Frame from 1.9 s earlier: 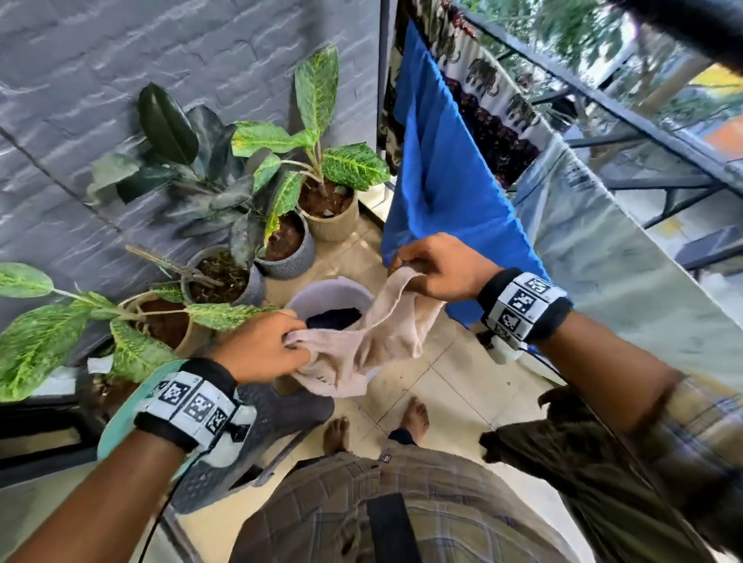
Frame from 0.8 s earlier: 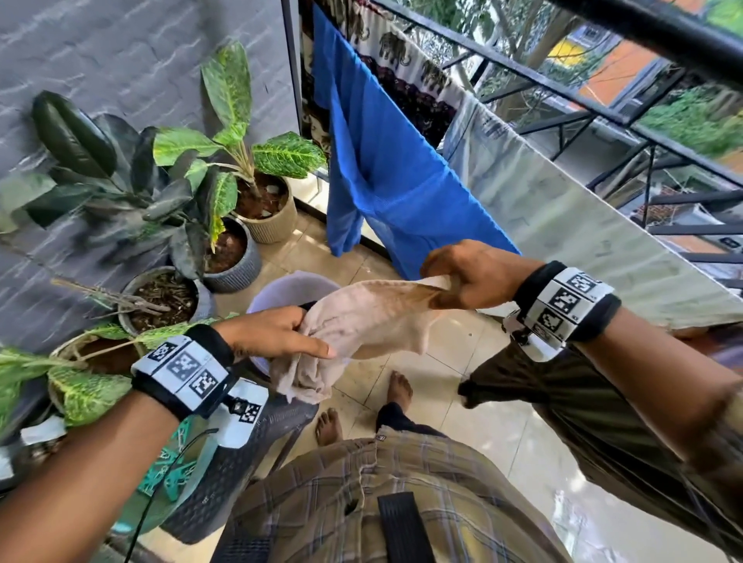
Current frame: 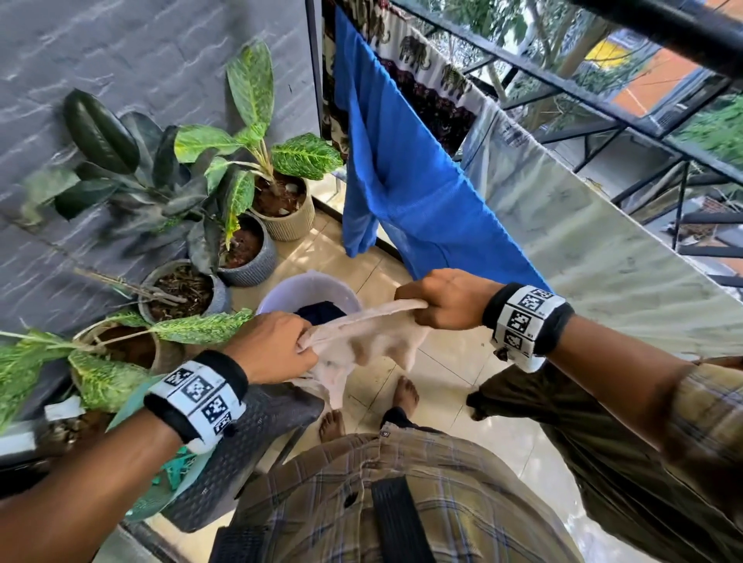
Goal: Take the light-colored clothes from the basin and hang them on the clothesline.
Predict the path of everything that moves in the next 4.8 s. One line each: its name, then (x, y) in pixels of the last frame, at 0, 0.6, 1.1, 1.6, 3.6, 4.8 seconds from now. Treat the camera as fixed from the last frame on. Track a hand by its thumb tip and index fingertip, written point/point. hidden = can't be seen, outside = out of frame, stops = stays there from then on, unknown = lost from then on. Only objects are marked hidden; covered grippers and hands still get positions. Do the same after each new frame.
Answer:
light beige garment: (360, 340) (370, 323) (401, 336) (452, 401) outside outside
left hand: (313, 348)/(294, 347) (313, 328)/(316, 327) (358, 362)/(340, 342) (378, 387)/(373, 383) outside outside
right hand: (414, 316)/(404, 311) (435, 314)/(453, 299) (493, 316)/(480, 316) (514, 450)/(528, 423) unknown

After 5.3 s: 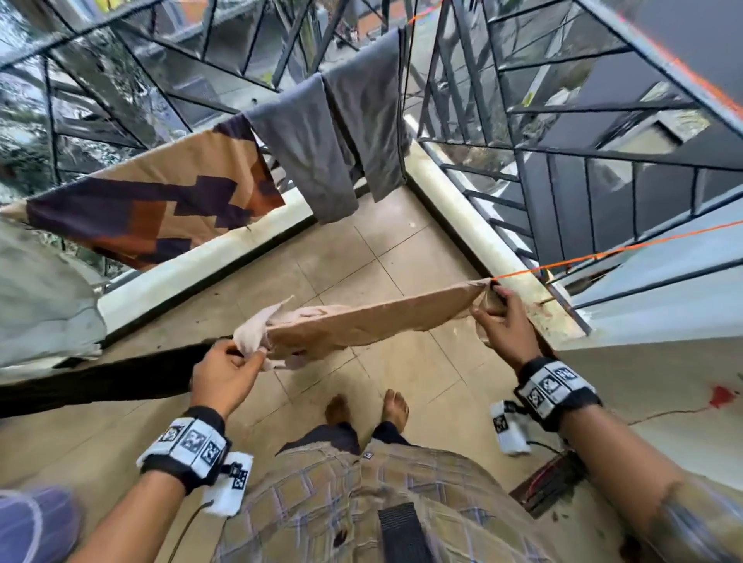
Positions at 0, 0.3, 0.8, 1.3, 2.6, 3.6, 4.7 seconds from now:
light beige garment: (362, 325) (366, 309) (381, 338) (374, 337) (417, 333) (397, 328) (444, 308)
left hand: (263, 348)/(246, 354) (245, 325)/(232, 319) (265, 322)/(246, 347) (267, 335)/(253, 345) (260, 329)/(257, 339) (232, 322)/(238, 324) (217, 316)/(224, 323)
right hand: (470, 307)/(486, 295) (493, 286)/(487, 304) (499, 255)/(520, 260) (538, 312)/(547, 314) (547, 188)/(552, 204) (534, 282)/(540, 293) (651, 160)/(647, 179)

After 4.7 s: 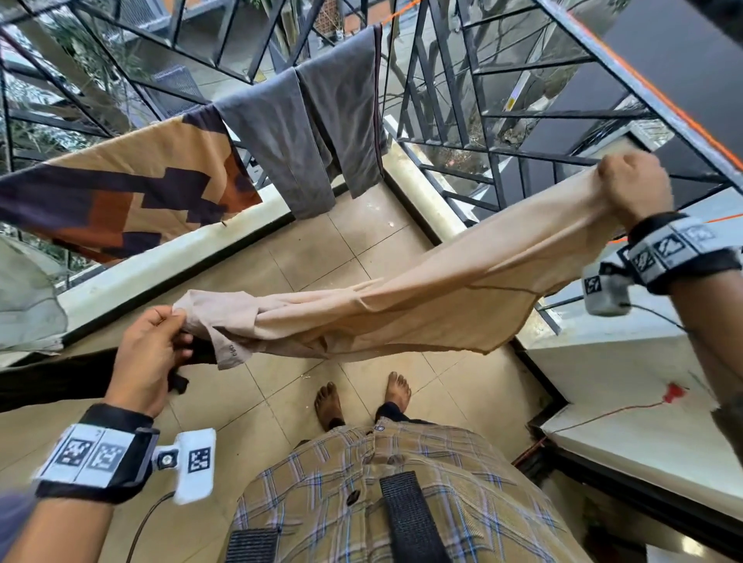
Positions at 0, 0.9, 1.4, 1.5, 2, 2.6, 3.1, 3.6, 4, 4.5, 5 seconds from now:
light beige garment: (412, 304) (360, 316) (378, 310) (383, 313) (396, 316) (417, 309) (428, 297) (406, 311) (399, 313) (391, 305) (413, 308)
left hand: (179, 310)/(186, 316) (188, 278)/(180, 274) (201, 343)/(194, 334) (224, 356)/(218, 346) (231, 345)/(202, 321) (251, 332)/(254, 325) (236, 326)/(240, 318) (233, 344)/(238, 330) (201, 347)/(212, 338) (182, 317)/(190, 318) (241, 354)/(240, 337)
right hand: (606, 164)/(603, 182) (531, 262)/(532, 271) (576, 220)/(589, 237) (567, 227)/(580, 232) (575, 274)/(588, 271) (607, 254)/(598, 261) (633, 197)/(630, 204) (600, 226)/(599, 234) (592, 250)/(590, 253) (603, 241)/(601, 237) (600, 248)/(600, 243)

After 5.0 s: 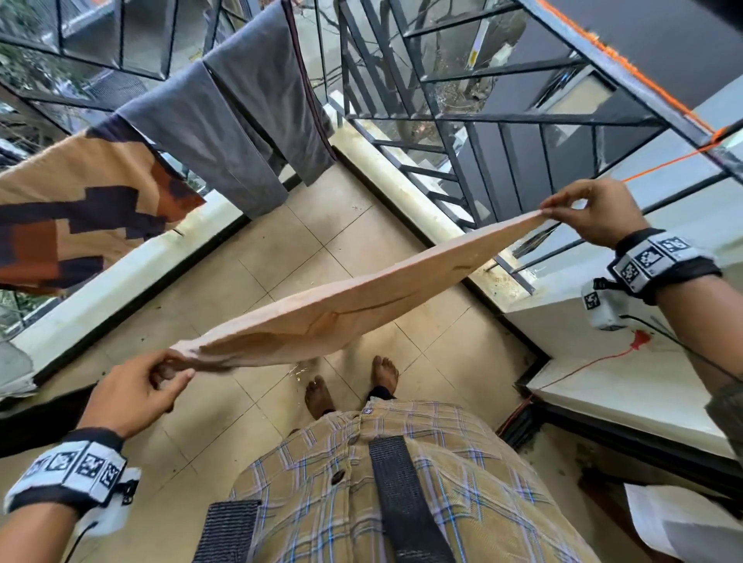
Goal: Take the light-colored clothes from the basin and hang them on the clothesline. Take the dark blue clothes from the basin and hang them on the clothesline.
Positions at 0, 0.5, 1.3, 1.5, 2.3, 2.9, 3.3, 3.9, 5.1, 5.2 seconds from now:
light beige garment: (360, 304) (358, 283) (360, 300) (365, 308) (376, 298) (371, 297) (330, 332) (92, 472) hidden hidden
left hand: (190, 380)/(185, 363) (136, 325)/(147, 316) (147, 389)/(158, 373) (173, 401)/(180, 382) (168, 374)/(180, 359) (198, 363)/(203, 347) (173, 390)/(173, 374) outside outside outside
right hand: (544, 212)/(545, 206) (545, 188)/(543, 185) (550, 207)/(554, 201) (557, 214)/(554, 206) (602, 199)/(583, 195) (447, 261)/(444, 253) (422, 269)/(421, 254) outside outside outside

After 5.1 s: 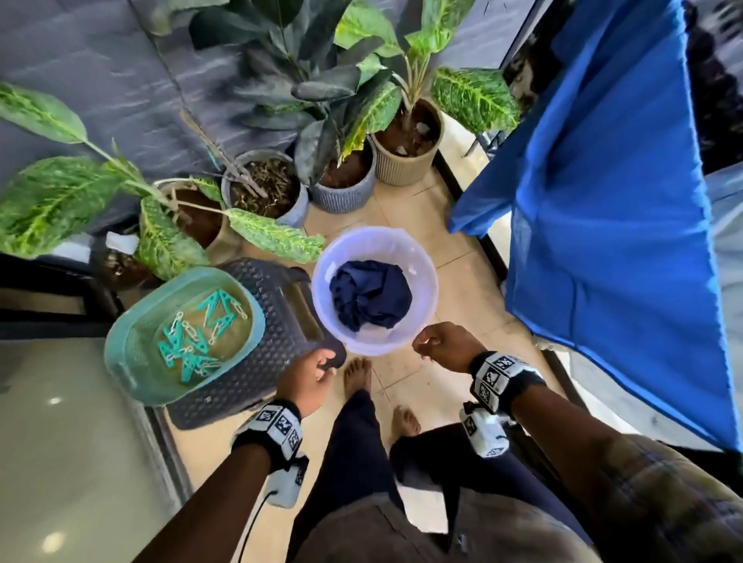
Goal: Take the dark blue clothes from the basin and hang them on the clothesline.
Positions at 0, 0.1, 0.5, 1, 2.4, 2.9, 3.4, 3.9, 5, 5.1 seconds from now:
dark blue denim jeans: (370, 294) (370, 294) (370, 294) (360, 291) (420, 265) (382, 248) (382, 268) (373, 266) (406, 248) (406, 253)
left hand: (330, 372)/(333, 359) (333, 354)/(337, 342) (341, 321)/(320, 307) (337, 315)/(312, 305) (383, 248)/(421, 249) (326, 199)/(400, 193) (307, 195)/(391, 199) (278, 283)/(334, 263) (397, 318)/(385, 321) (396, 319)/(385, 325)
right hand: (417, 345)/(415, 353) (411, 326)/(407, 332) (384, 285)/(381, 283) (375, 281)/(379, 262) (466, 305)/(454, 275) (407, 268)/(406, 266) (398, 276)/(400, 252) (444, 230)/(439, 224) (471, 174)/(479, 181) (475, 174)/(481, 188)

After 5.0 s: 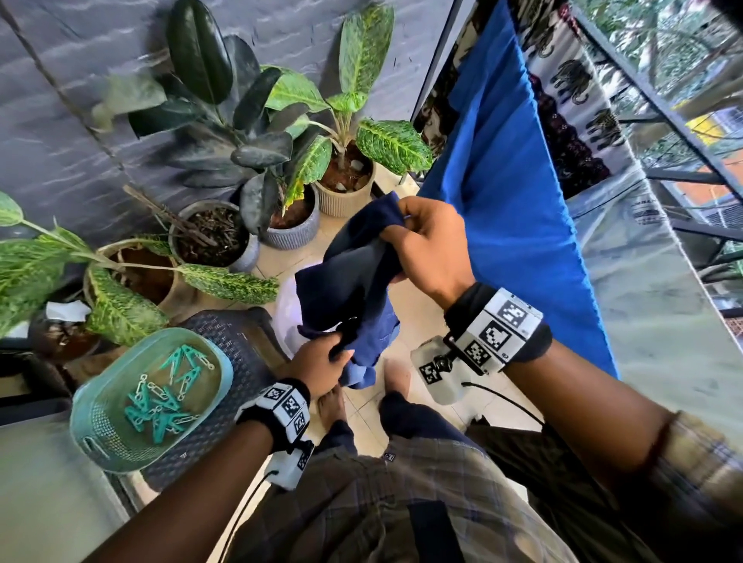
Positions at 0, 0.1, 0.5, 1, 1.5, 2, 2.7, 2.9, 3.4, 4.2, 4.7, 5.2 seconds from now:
dark blue denim jeans: (352, 290) (353, 294) (345, 344) (353, 313) (379, 328) (368, 307) (366, 288) (375, 286) (396, 292) (419, 371) (423, 378) (439, 394)
left hand: (355, 348)/(345, 351) (353, 349)/(345, 355) (344, 305)/(346, 305) (347, 266)/(352, 266) (357, 369)/(345, 338) (356, 333)/(364, 309) (314, 299)/(324, 250) (261, 263)/(282, 233) (294, 207)/(288, 215) (432, 350)/(434, 332) (444, 444)/(445, 378) (369, 368)/(422, 275)
right hand: (390, 234)/(397, 237) (395, 229)/(401, 239) (409, 298)/(406, 296) (400, 335)/(398, 327) (381, 309)/(392, 313) (382, 263)/(376, 273) (426, 312)/(424, 257) (476, 282)/(504, 237) (529, 275)/(534, 258) (458, 283)/(400, 326) (446, 342)/(433, 337) (503, 363)/(475, 389)

